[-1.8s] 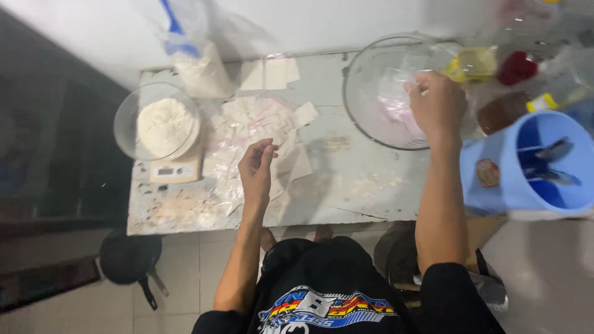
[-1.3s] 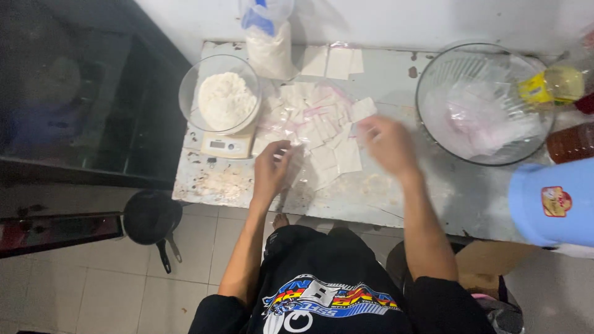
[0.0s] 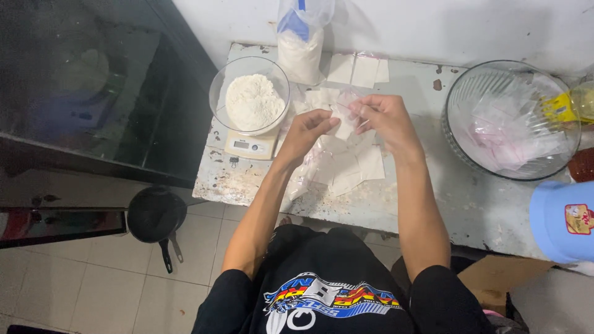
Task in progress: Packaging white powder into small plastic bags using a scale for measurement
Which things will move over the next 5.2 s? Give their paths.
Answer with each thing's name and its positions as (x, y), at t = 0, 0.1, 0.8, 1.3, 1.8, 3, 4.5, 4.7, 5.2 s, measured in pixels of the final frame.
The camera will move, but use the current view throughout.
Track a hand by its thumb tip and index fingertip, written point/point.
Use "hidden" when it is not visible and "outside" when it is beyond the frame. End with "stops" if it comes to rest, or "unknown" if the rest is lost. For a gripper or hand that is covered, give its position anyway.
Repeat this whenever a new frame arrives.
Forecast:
small clear zip bag with pink seal: (344, 117) (345, 117) (345, 109) (343, 108) (343, 111) (334, 112) (291, 92) (257, 95) (218, 90)
left hand: (337, 120)/(338, 115) (338, 121)/(340, 115) (337, 117)/(337, 109) (333, 120)/(334, 116) (342, 120)/(335, 117) (341, 132)/(329, 98) (282, 111)/(280, 117) (246, 107)/(277, 111) (173, 86)/(206, 67)
right hand: (352, 107)/(350, 106) (353, 105)/(352, 105) (354, 114)/(354, 111) (350, 120)/(346, 116) (342, 125)/(338, 117) (341, 121)/(341, 117) (303, 89)/(305, 83) (266, 89)/(266, 83) (249, 107)/(239, 96)

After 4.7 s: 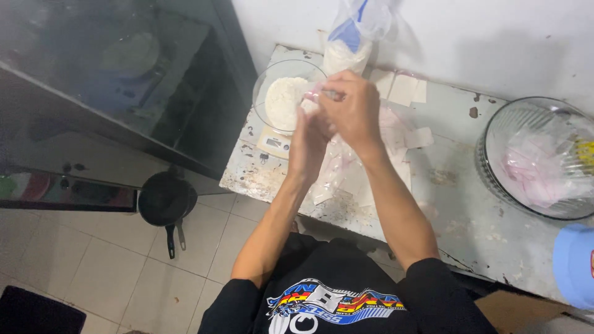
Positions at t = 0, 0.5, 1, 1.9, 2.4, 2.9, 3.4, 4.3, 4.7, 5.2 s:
small clear zip bag with pink seal: (310, 99) (270, 89) (285, 88) (290, 93) (288, 92) (291, 92) (288, 93) (290, 94) (288, 97) (293, 91)
left hand: (300, 109)/(327, 117) (228, 80)/(261, 67) (248, 64)/(293, 69) (266, 97)/(273, 75) (270, 98)/(267, 76) (253, 100)/(257, 75) (256, 99)/(269, 81) (275, 93)/(280, 92) (277, 72)/(282, 69) (288, 80)/(286, 69)
right hand: (319, 95)/(320, 90) (297, 109)/(290, 98) (298, 100)/(297, 94) (306, 95)/(304, 89) (299, 94)/(299, 90) (303, 95)/(301, 91) (297, 97)/(295, 93) (299, 98)/(299, 93) (299, 110)/(297, 104) (308, 103)/(306, 98)

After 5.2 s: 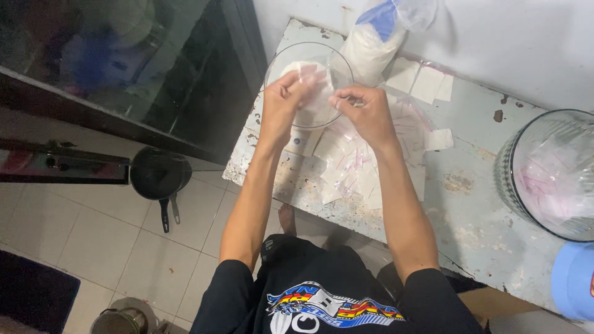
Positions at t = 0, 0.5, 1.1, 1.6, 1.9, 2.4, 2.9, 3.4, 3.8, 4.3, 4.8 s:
small clear zip bag with pink seal: (317, 88) (327, 86) (400, 112) (521, 194) (586, 182) (555, 160) hidden hidden hidden hidden hidden
small clear zip bag with pink seal: hidden hidden hidden hidden hidden hidden hidden (374, 155) (395, 136) (369, 141) (343, 148)
left hand: (316, 79)/(314, 63) (324, 102)/(322, 90) (395, 123)/(390, 123) (524, 201)/(520, 201) (543, 213)/(537, 197) (441, 173)/(433, 165) (374, 160)/(376, 149) (362, 167)/(363, 160) (382, 145)/(389, 146) (360, 143)/(363, 138) (334, 148)/(338, 140)
right hand: (333, 102)/(331, 96) (335, 98)/(338, 92) (415, 123)/(414, 120) (537, 195)/(537, 189) outside (565, 168)/(580, 171) (492, 162)/(492, 153) (378, 156)/(388, 148) (403, 147)/(402, 143) (384, 136)/(383, 128) (353, 153)/(348, 146)

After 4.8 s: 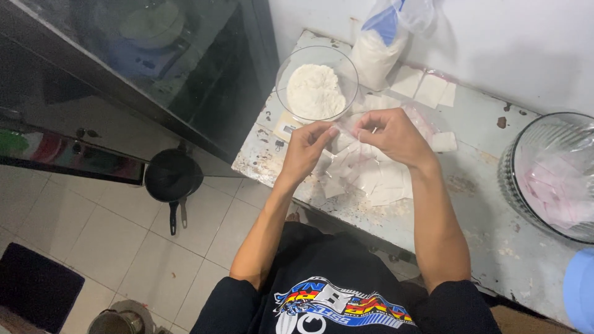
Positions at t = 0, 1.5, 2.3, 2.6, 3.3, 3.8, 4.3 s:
small clear zip bag with pink seal: (345, 130) (425, 141) (403, 128) (404, 124) (404, 124) (401, 118) (348, 74)
left hand: (336, 128)/(341, 122) (424, 142)/(423, 142) (400, 129)/(396, 132) (394, 133)/(391, 135) (407, 138)/(409, 100) (407, 137)/(410, 106) (340, 103)/(344, 99)
right hand: (354, 135)/(350, 128) (427, 145)/(429, 140) (406, 132)/(405, 129) (412, 122)/(413, 121) (412, 124)/(412, 119) (407, 123)/(402, 123) (362, 83)/(362, 73)

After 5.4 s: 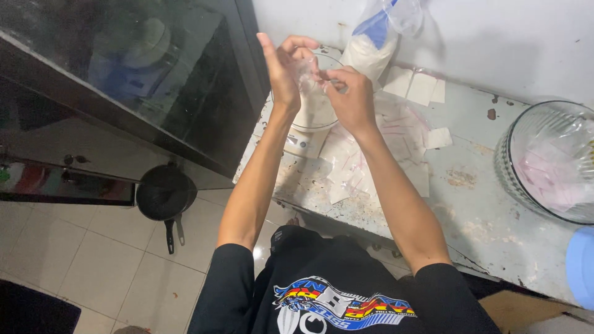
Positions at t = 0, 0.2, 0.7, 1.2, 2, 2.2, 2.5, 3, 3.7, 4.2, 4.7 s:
small clear zip bag with pink seal: (308, 76) (309, 79) (315, 88) (313, 88) (314, 84) (316, 84) (319, 82) (316, 83) (314, 83) (318, 82) (318, 83)
left hand: (261, 37)/(316, 50) (271, 36)/(323, 55) (296, 84)/(297, 60) (304, 95)/(285, 64) (311, 97)/(293, 64) (307, 90)/(282, 58) (304, 84)/(285, 54) (316, 92)/(303, 64) (307, 97)/(296, 66) (310, 98)/(294, 66) (326, 105)/(307, 71)
right hand: (326, 85)/(316, 74) (329, 87)/(318, 83) (327, 81)/(326, 81) (325, 80)/(324, 81) (328, 80)/(329, 75) (329, 80)/(330, 75) (330, 81)/(331, 76) (329, 84)/(329, 80) (327, 88)/(325, 83) (332, 85)/(332, 81) (331, 87)/(332, 83)

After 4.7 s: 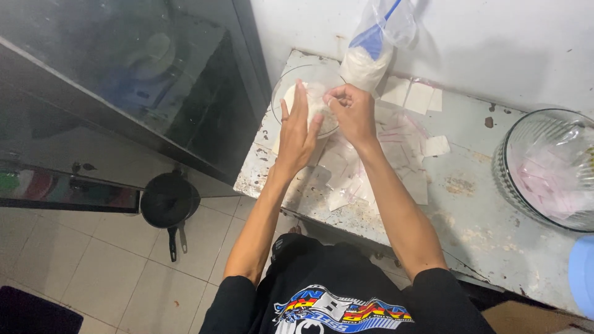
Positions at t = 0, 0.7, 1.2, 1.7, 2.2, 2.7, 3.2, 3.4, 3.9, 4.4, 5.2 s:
small clear zip bag with pink seal: (316, 94) (325, 90) (348, 115) (404, 132) (494, 174) (583, 181) (551, 173) (562, 174) hidden hidden hidden
left hand: (322, 115)/(303, 83) (313, 110)/(311, 89) (339, 112)/(339, 110) (395, 137)/(394, 136) (490, 174)/(485, 177) (568, 185)/(561, 188) (492, 164)/(491, 162) (444, 165)/(440, 159) (403, 169)/(409, 150) (366, 169)/(375, 154) (360, 162)/(370, 148)
right hand: (328, 98)/(329, 94) (336, 101)/(336, 97) (359, 123)/(358, 121) (407, 146)/(408, 143) (494, 187)/(495, 190) (590, 195)/(585, 188) (565, 179)/(559, 178) (585, 183)/(569, 188) outside (415, 167)/(416, 156) (373, 161)/(370, 145)

